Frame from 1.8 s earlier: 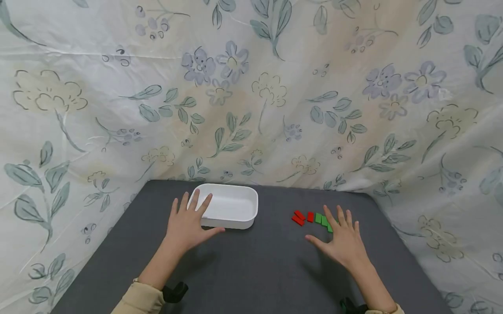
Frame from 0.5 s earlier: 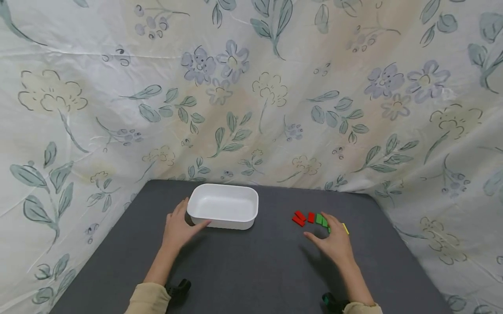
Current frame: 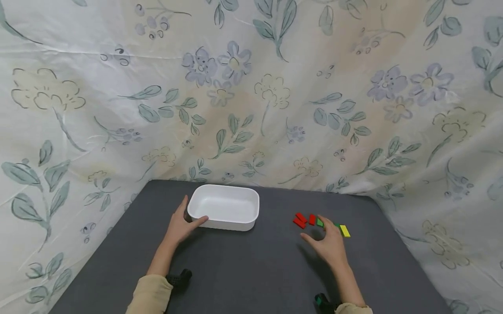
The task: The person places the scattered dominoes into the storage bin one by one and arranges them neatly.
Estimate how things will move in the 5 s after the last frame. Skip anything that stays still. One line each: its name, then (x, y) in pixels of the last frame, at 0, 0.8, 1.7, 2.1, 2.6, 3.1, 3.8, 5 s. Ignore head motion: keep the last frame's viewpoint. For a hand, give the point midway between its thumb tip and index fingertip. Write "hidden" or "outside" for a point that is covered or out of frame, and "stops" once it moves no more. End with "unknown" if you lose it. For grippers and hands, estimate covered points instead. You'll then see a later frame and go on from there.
red domino: (299, 223) (299, 223) (299, 223) (297, 223) (296, 223) (294, 223) (293, 221) (283, 201)
right hand: (312, 226) (304, 221) (303, 225) (301, 225) (298, 223) (295, 224) (295, 223) (285, 203)

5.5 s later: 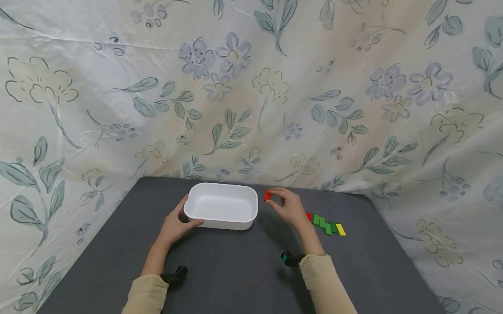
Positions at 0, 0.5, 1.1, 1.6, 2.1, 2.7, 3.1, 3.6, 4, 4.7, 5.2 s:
red domino: (267, 196) (255, 196) (240, 200) (233, 203) (225, 205) (218, 204) (216, 204) (214, 205) (212, 205) stops
right hand: (268, 198) (256, 199) (241, 202) (234, 205) (226, 207) (219, 206) (217, 205) (215, 206) (214, 207) stops

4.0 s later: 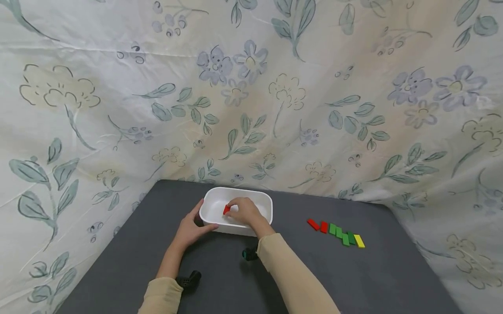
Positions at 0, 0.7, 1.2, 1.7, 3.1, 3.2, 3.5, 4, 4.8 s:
right hand: (228, 211) (225, 213) (224, 212) (223, 211) (255, 200) (258, 200) (279, 200) (314, 211) (319, 223)

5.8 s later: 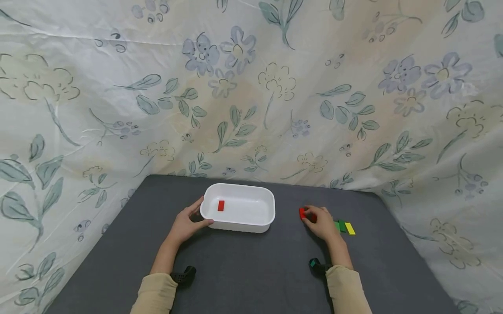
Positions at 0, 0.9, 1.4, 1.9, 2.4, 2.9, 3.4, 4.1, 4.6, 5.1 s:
red domino: (303, 214) (302, 216) (303, 217) (307, 209) (307, 206) (299, 197) (284, 194) (262, 194) (250, 197) (244, 200)
right hand: (306, 217) (305, 220) (306, 219) (308, 211) (310, 207) (301, 198) (285, 196) (264, 195) (252, 199) (246, 201)

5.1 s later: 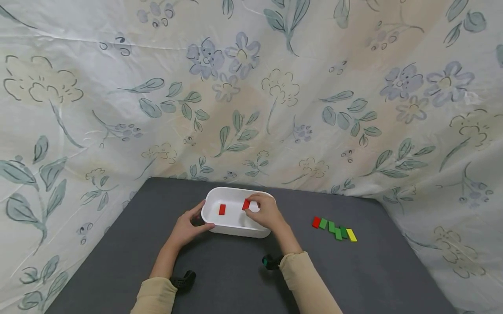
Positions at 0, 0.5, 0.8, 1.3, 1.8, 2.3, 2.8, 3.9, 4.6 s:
red domino: (246, 205) (239, 209) (237, 211) (236, 210) (232, 211) (228, 211) stops
right hand: (248, 206) (240, 211) (239, 212) (237, 211) (233, 213) (230, 212) (229, 212) (239, 200) (270, 198)

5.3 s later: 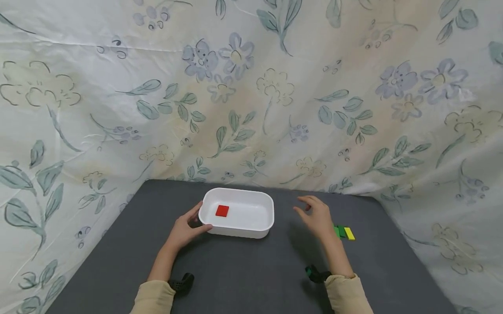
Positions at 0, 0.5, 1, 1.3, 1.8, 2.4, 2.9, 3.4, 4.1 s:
right hand: (298, 204) (313, 207) (319, 217) (320, 223) (322, 226) (323, 225) (318, 221) stops

